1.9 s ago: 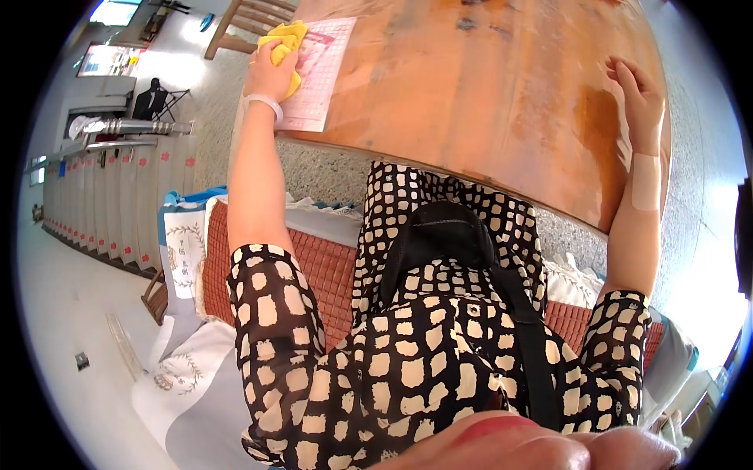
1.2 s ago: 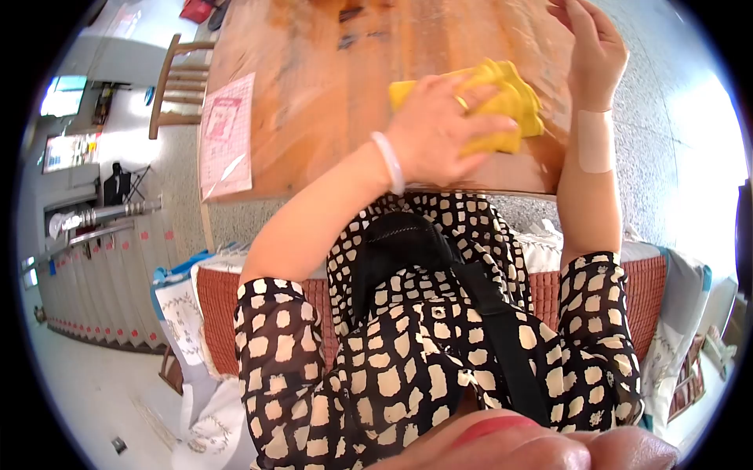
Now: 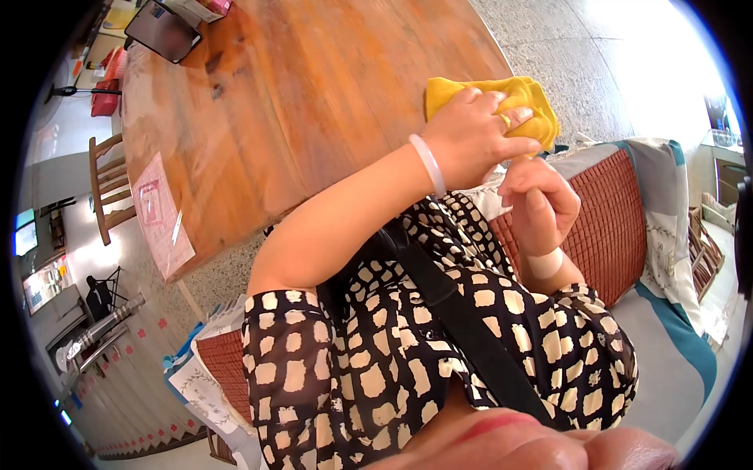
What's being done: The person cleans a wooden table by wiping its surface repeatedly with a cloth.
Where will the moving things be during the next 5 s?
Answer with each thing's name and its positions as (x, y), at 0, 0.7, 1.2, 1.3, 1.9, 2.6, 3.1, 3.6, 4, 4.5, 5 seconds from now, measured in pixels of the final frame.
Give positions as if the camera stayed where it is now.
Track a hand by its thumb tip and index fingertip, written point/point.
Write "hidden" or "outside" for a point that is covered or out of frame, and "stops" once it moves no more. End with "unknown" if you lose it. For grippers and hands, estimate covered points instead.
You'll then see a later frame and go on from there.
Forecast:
yellow cloth: (500, 109) (338, 109) (408, 120) (353, 139) (228, 186) outside (464, 49) (502, 100) (374, 170) (175, 160) (349, 52)
left hand: (505, 158)/(532, 143) (372, 140)/(359, 81) (419, 154)/(449, 126) (361, 175)/(383, 141) (258, 208)/(232, 173) outside (481, 79)/(491, 37) (509, 134)/(533, 117) (370, 188)/(401, 167) (190, 155)/(162, 142) (370, 76)/(364, 31)
right hand: (527, 188)/(511, 186) (543, 153)/(523, 145) (539, 138)/(518, 125) (536, 131)/(516, 120) (478, 93)/(472, 90) (471, 97)/(466, 90) (533, 101)/(520, 94) (599, 104)/(582, 85) (474, 70)/(478, 47) (453, 97)/(460, 59) (454, 95)/(458, 59)

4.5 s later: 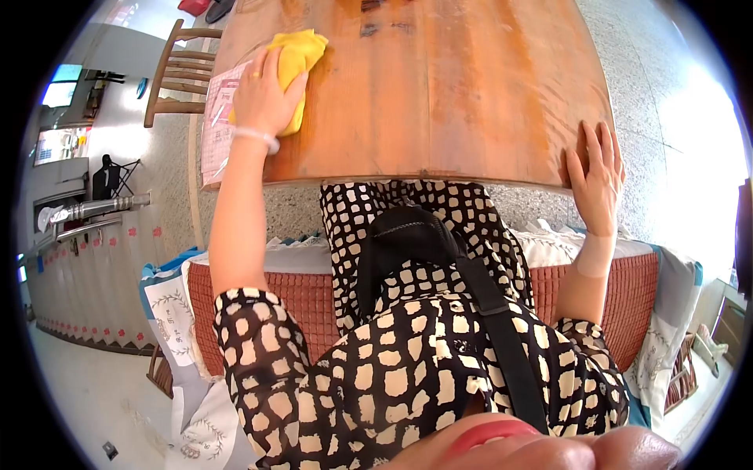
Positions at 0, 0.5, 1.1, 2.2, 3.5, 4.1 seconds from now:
yellow cloth: (286, 70) (513, 70) (288, 44) (543, 40) (450, 116) (565, 148)
left hand: (305, 74)/(280, 47) (521, 100)/(533, 62) (297, 45)/(282, 22) (567, 67)/(559, 35) (467, 147)/(460, 105) (564, 173)/(579, 139)
right hand: (572, 152)/(588, 125) (573, 150)/(587, 124) (575, 150)/(587, 124) (575, 153)/(591, 124) (607, 177)/(611, 161) (641, 223)/(639, 206)

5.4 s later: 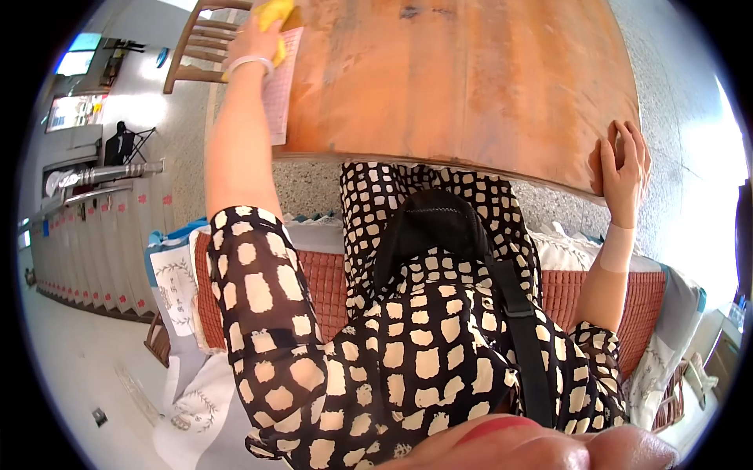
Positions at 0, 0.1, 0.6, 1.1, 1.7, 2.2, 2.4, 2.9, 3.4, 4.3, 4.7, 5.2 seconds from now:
yellow cloth: (272, 23) (264, 25) (244, 110) (363, 83) (615, 180) (581, 224) (575, 136) (632, 125) (616, 232) (437, 76) (547, 39) (495, 110)
left hand: (277, 23)/(257, 17) (269, 25)/(250, 20) (253, 115)/(232, 101) (376, 102)/(361, 68) (607, 205)/(631, 194) (572, 240)/(595, 241) (571, 163)/(600, 143) (641, 148)/(645, 120) (607, 235)/(631, 245) (449, 112)/(446, 56) (573, 65)/(563, 22) (496, 137)/(513, 92)
right hand: (607, 143)/(620, 123) (607, 143)/(620, 124) (605, 144)/(618, 124) (649, 162)/(651, 144) (681, 243)/(682, 221) (626, 160)/(650, 145) (627, 166)/(648, 158) (663, 197)/(668, 182) (686, 216)/(691, 203) (605, 160)/(628, 137) (607, 159)/(630, 136) (609, 155)/(628, 133)

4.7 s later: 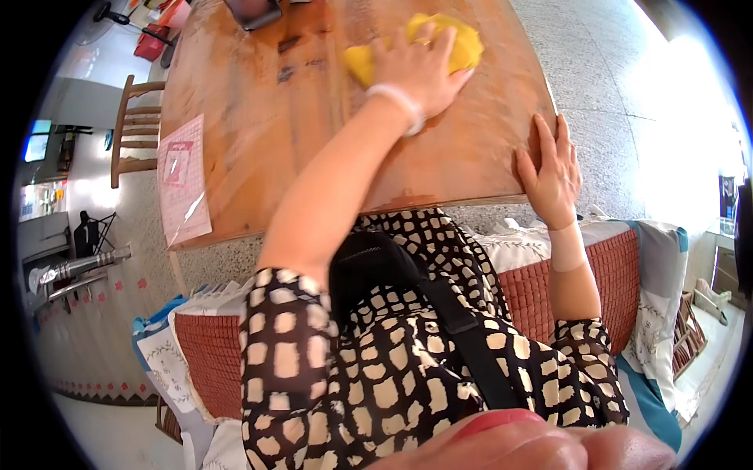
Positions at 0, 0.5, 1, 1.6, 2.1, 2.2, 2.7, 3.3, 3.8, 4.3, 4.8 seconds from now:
yellow cloth: (426, 52) (379, 150) (159, 159) (208, 103) (178, 158) (180, 184) (255, 147) (319, 123) (358, 43) (451, 125) (460, 139)
left hand: (460, 69)/(440, 27) (389, 176)/(391, 128) (160, 153)/(147, 153) (216, 108)/(211, 89) (187, 163)/(169, 144) (189, 196)/(169, 174) (275, 169)/(255, 133) (316, 151)/(314, 111) (394, 41)/(374, 16) (451, 158)/(478, 118) (473, 181)/(496, 143)
right hand: (521, 152)/(541, 117) (523, 146)/(540, 114) (526, 146)/(540, 114) (527, 144)/(538, 114) (527, 144)/(540, 114) (527, 145)/(540, 115) (525, 144)/(540, 114) (527, 145)/(540, 115) (525, 147)/(540, 116) (542, 143)/(559, 116) (550, 132)/(557, 112)

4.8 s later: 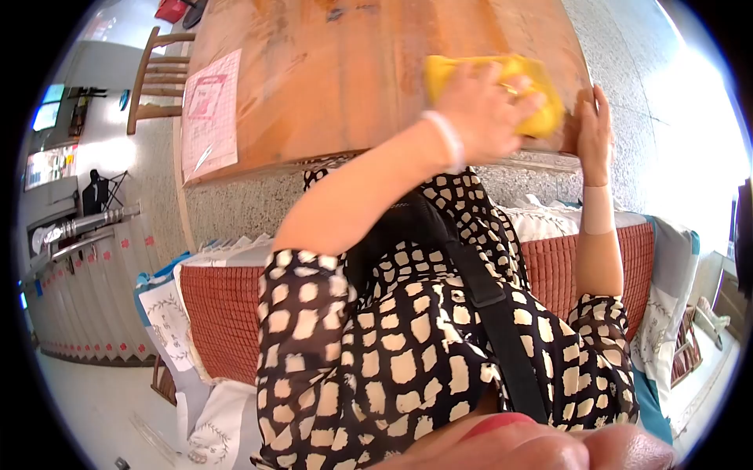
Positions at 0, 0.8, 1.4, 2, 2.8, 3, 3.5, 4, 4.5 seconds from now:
yellow cloth: (504, 92) (343, 41) (494, 153) (294, 75) (262, 29) outside (544, 63) (535, 149) (263, 109)
left hand: (513, 134)/(538, 101) (369, 49)/(359, 20) (485, 174)/(516, 167) (317, 84)/(298, 55) (279, 27)/(254, 12) outside (553, 97)/(567, 60) (522, 168)/(560, 165) (262, 130)/(255, 89)
right hand: (586, 103)/(593, 87) (582, 98)/(583, 87) (590, 101)/(584, 90) (580, 103)/(578, 89) (579, 109)/(579, 93) (576, 111)/(578, 94) (600, 103)/(595, 93) (634, 144)/(630, 131) (570, 99)/(585, 80)

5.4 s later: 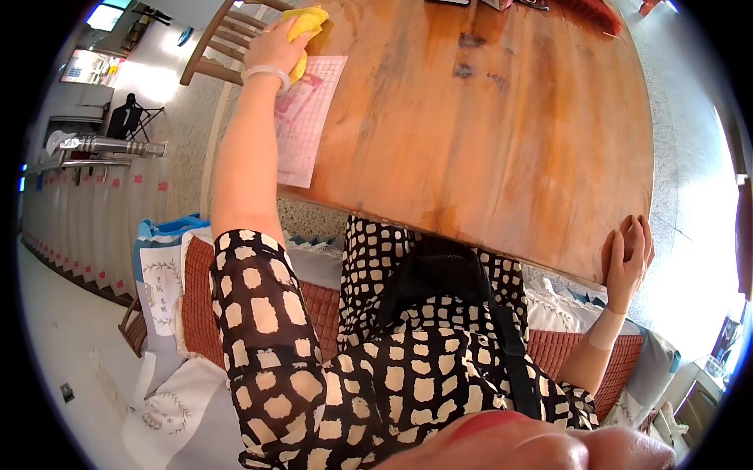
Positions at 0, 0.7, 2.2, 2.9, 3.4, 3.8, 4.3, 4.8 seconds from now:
yellow cloth: (296, 35) (246, 161) (627, 157) (589, 307) (358, 128) (430, 93) (550, 223) (454, 72)
left hand: (308, 35)/(296, 21) (259, 161)/(240, 142) (642, 190)/(645, 156) (584, 324)/(598, 329) (366, 138)/(363, 101) (458, 102)/(445, 69) (537, 240)/(572, 217) (479, 81)/(467, 46)
right hand: (621, 236)/(634, 219) (620, 234)/(633, 218) (665, 290)/(673, 268) (659, 262)/(662, 249) (621, 240)/(639, 225) stops

